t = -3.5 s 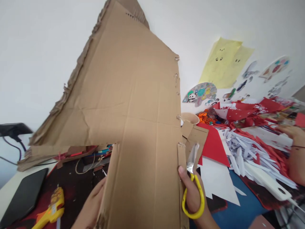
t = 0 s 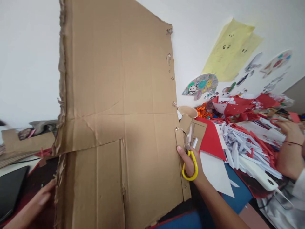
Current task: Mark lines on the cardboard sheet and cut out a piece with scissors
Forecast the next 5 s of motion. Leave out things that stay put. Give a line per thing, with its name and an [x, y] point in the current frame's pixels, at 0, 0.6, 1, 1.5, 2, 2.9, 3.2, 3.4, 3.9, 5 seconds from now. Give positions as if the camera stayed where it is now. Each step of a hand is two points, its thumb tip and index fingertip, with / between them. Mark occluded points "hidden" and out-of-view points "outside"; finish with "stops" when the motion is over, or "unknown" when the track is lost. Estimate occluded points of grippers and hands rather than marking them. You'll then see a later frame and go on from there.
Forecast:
large brown cardboard sheet: [124, 106] [154, 115] [131, 122] [121, 123] [132, 122] [124, 126] [123, 126] [124, 125] [124, 125] [118, 132]
scissors with yellow and red handles: [189, 153] [211, 161] [203, 158] [183, 148] [207, 152] [174, 156] [180, 158] [192, 160] [191, 168] [155, 173]
right hand: [176, 145]/[178, 152] [194, 153]/[200, 162] [187, 152]/[198, 163] [173, 144]/[177, 150] [196, 142]/[194, 146] [171, 153]/[172, 148] [173, 153]/[174, 150] [181, 155]/[181, 151] [182, 160]/[183, 156] [146, 168]/[144, 167]

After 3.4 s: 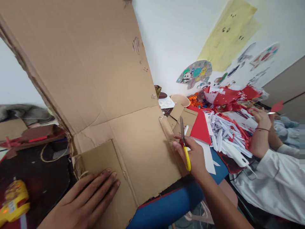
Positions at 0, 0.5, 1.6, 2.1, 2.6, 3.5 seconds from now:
large brown cardboard sheet: [113, 111] [113, 111] [107, 118] [109, 120] stops
scissors with yellow and red handles: [184, 146] [183, 153] [148, 159] [144, 160] [145, 159] [150, 189]
left hand: [107, 212]/[121, 185] [107, 216]/[120, 190] [103, 210]/[119, 189] [99, 207]/[117, 186] [97, 204]/[115, 186] [94, 199]/[111, 185]
right hand: [174, 141]/[173, 137] [175, 145]/[175, 142] [138, 154]/[136, 154] [137, 156]/[134, 156] [136, 155]/[135, 155] [145, 198]/[138, 199]

